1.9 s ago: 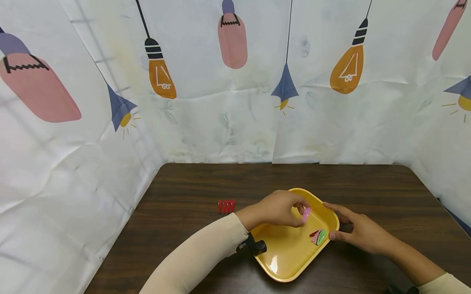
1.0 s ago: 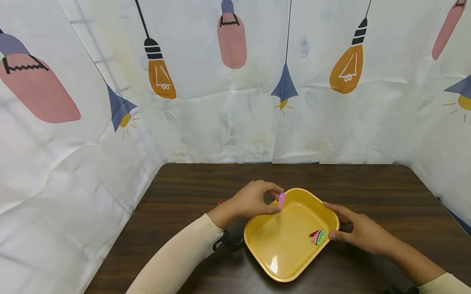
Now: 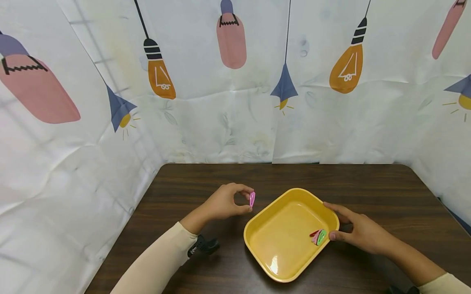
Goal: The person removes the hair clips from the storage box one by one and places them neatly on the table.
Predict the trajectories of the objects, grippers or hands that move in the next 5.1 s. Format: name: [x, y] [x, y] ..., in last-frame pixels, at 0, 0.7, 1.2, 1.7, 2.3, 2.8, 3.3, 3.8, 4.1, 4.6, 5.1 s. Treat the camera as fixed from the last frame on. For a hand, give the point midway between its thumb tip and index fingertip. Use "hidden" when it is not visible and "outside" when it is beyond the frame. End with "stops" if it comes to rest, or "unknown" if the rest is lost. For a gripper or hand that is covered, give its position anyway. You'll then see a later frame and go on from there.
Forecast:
bright pink hair clip: [252, 199] [237, 198] [227, 201] [220, 203] [216, 205] stops
left hand: [246, 202] [230, 202] [220, 204] [213, 205] [209, 207] [208, 208] [208, 208] [216, 202] [223, 201] [235, 203] [248, 203]

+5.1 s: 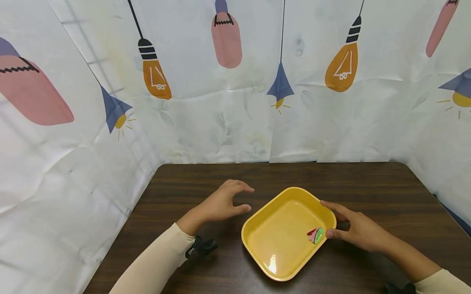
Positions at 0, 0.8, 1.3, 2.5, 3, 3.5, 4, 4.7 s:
left hand: [245, 203] [268, 204] [282, 206] [307, 223] [313, 230] [315, 238] stops

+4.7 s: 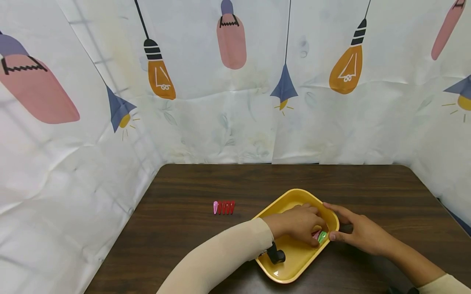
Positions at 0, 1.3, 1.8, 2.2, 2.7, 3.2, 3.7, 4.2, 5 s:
green hair clip: [322, 238] [314, 218] [306, 213] [295, 208] [283, 203] [269, 199] [257, 199] [247, 201] [239, 206]
left hand: [318, 243] [312, 223] [302, 216] [290, 211] [278, 206] [264, 201] [251, 201] [241, 204] [233, 208]

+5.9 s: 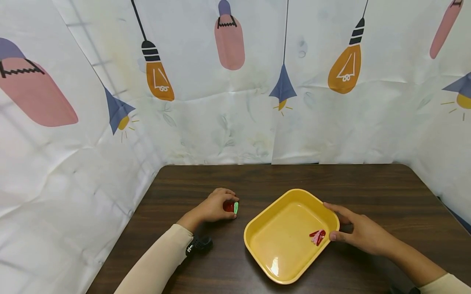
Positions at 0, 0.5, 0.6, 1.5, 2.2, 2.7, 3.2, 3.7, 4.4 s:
left hand: [230, 210] [233, 204] [234, 203] [255, 200] [275, 203] [292, 210] [302, 216] [309, 224] [316, 237]

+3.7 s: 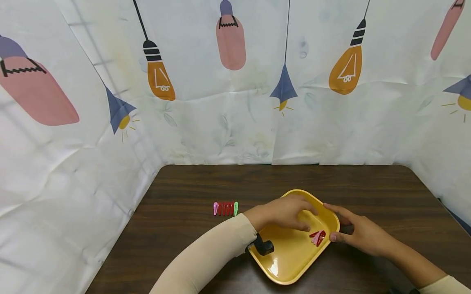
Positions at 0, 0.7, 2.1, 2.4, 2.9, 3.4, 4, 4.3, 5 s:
light pink hair clip: [314, 239] [314, 239] [317, 237] [318, 236] [319, 232] [313, 220] [301, 208] [293, 203] [272, 197]
left hand: [309, 225] [316, 237] [317, 246] [316, 244] [316, 238] [310, 226] [298, 214] [290, 208] [268, 202]

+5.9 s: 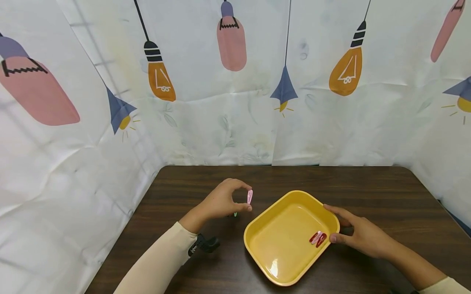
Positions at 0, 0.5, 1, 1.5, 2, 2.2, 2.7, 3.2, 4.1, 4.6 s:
light pink hair clip: [249, 197] [241, 198] [231, 199] [221, 201] [214, 205] [213, 207] [211, 209] [212, 209] [212, 207] hidden
left hand: [245, 201] [235, 203] [224, 203] [215, 205] [207, 209] [206, 210] [205, 212] [204, 212] [210, 207] [224, 207]

